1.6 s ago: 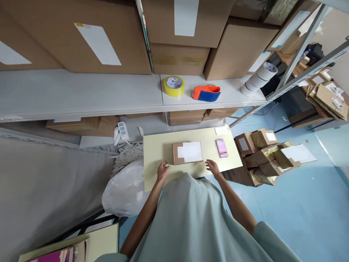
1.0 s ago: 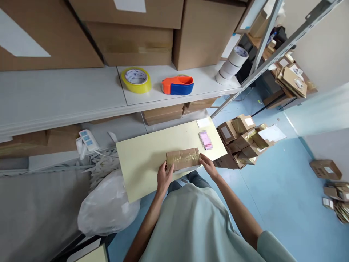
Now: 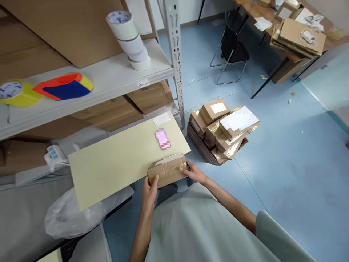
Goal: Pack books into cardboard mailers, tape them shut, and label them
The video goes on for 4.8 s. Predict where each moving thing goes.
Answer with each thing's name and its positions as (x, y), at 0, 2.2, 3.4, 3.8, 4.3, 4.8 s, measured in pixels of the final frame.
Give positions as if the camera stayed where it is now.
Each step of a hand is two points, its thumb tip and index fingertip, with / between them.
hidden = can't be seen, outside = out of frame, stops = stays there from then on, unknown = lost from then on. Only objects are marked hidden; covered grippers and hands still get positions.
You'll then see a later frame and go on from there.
taped cardboard mailer with white label: (167, 170) (247, 159) (250, 159) (260, 157) (268, 145) (255, 137)
left hand: (160, 174)/(159, 174) (239, 163)/(235, 165) (241, 165)/(236, 166) (253, 164)/(248, 166) (261, 155)/(255, 155) (254, 144)/(249, 145)
right hand: (179, 168)/(179, 163) (248, 152)/(245, 153) (252, 153)/(249, 152) (261, 152)/(257, 152) unknown

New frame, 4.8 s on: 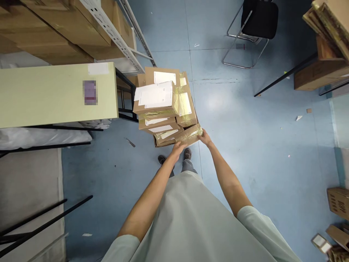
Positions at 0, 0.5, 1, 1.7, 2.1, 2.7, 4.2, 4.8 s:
taped cardboard mailer with white label: (189, 136) (190, 137) (190, 138) (173, 150) stops
left hand: (188, 143)/(186, 142) (182, 145)/(180, 143) (167, 148)/(168, 146) (7, 213)/(36, 200) outside outside outside outside
right hand: (197, 135)/(199, 128) (198, 135)/(202, 131) (191, 138)/(194, 133) (65, 175)/(77, 165) outside outside outside outside

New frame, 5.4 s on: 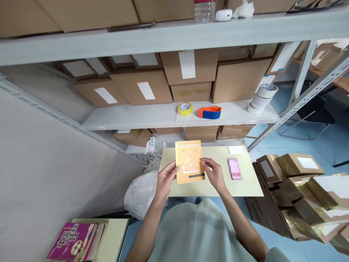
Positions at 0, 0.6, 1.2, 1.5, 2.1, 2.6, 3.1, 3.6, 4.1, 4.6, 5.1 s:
thin orange book: (190, 162) (184, 155) (179, 162) (169, 157) (181, 165) (181, 164) (181, 167) (184, 168) (182, 164) (181, 159) (181, 158)
left hand: (180, 166)/(180, 160) (186, 166)/(186, 159) (165, 167)/(169, 165) (167, 167)/(168, 162) (166, 169)/(162, 160) (167, 171)/(161, 162) (185, 174)/(183, 168) (183, 174)/(184, 171) (162, 169)/(163, 169) (157, 169)/(158, 169) (151, 167)/(151, 169)
right hand: (202, 162)/(200, 160) (184, 160)/(181, 162) (190, 158)/(184, 158) (185, 163)/(184, 152) (190, 162)/(182, 162) (186, 162)/(180, 162) (183, 171)/(176, 165) (183, 174)/(178, 166) (199, 163)/(199, 165) (201, 160)/(201, 163) (201, 157)/(202, 161)

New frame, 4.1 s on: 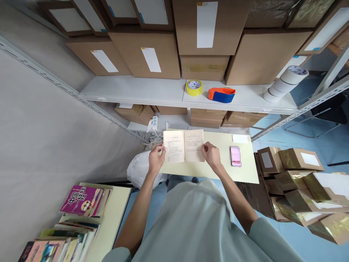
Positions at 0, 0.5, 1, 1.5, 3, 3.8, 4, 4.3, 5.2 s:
thin orange book: (184, 146) (184, 141) (184, 140) (183, 139) (178, 140) stops
left hand: (164, 148)/(166, 149) (161, 147)/(161, 148) (155, 144)/(155, 146) (152, 144)/(153, 146) (163, 166)/(167, 165) (151, 173)/(154, 174) (144, 169)/(146, 170) (130, 163)/(133, 166) (125, 156)/(129, 157)
right hand: (203, 147)/(202, 149) (207, 143)/(205, 146) (208, 140)/(208, 145) (205, 138)/(205, 143) (177, 142)/(178, 143) (157, 159)/(159, 161) (149, 163)/(151, 163) (136, 171)/(135, 164) (128, 153)/(136, 157)

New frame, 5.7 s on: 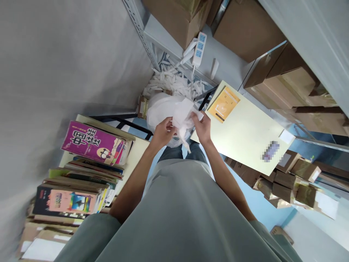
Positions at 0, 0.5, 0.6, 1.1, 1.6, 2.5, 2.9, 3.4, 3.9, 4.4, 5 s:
white foam wrapping sheet: (183, 121) (184, 121) (185, 121) (188, 123) (188, 132) (168, 139) (181, 130) (210, 134) (240, 134) (295, 139) (310, 144)
left hand: (178, 127)/(178, 121) (182, 123)/(177, 123) (179, 127)/(174, 125) (166, 117)/(168, 122) (187, 132)/(187, 131) (160, 131)/(160, 132) (166, 124)/(164, 119) (200, 139)/(204, 130) (229, 133)/(227, 132) (291, 138)/(284, 135) (296, 142)/(290, 134)
right hand: (192, 111)/(193, 118) (195, 118)/(197, 118) (198, 118)/(199, 120) (210, 119)/(212, 123) (194, 129)/(192, 129) (178, 132)/(179, 133) (195, 133)/(194, 131) (229, 136)/(222, 133) (258, 143)/(251, 136) (312, 143)/(312, 130) (336, 149)/(322, 145)

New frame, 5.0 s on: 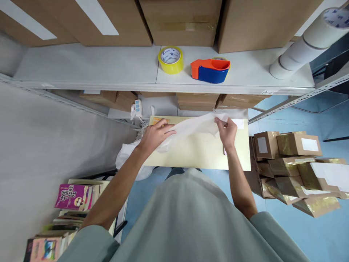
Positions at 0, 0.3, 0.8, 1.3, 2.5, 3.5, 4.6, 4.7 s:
white foam wrapping sheet: (195, 127) (199, 129) (191, 142) (189, 144) stops
left hand: (176, 132)/(175, 128) (158, 125)/(163, 124) (161, 148)/(167, 149) (170, 150)/(173, 144) (182, 144)/(178, 134) stops
right hand: (216, 118)/(216, 120) (240, 121)/(240, 120) (223, 148)/(219, 148) (206, 158)/(208, 148) (201, 147)/(206, 138) (200, 147)/(206, 137) (198, 145)/(204, 135) (198, 145)/(204, 135)

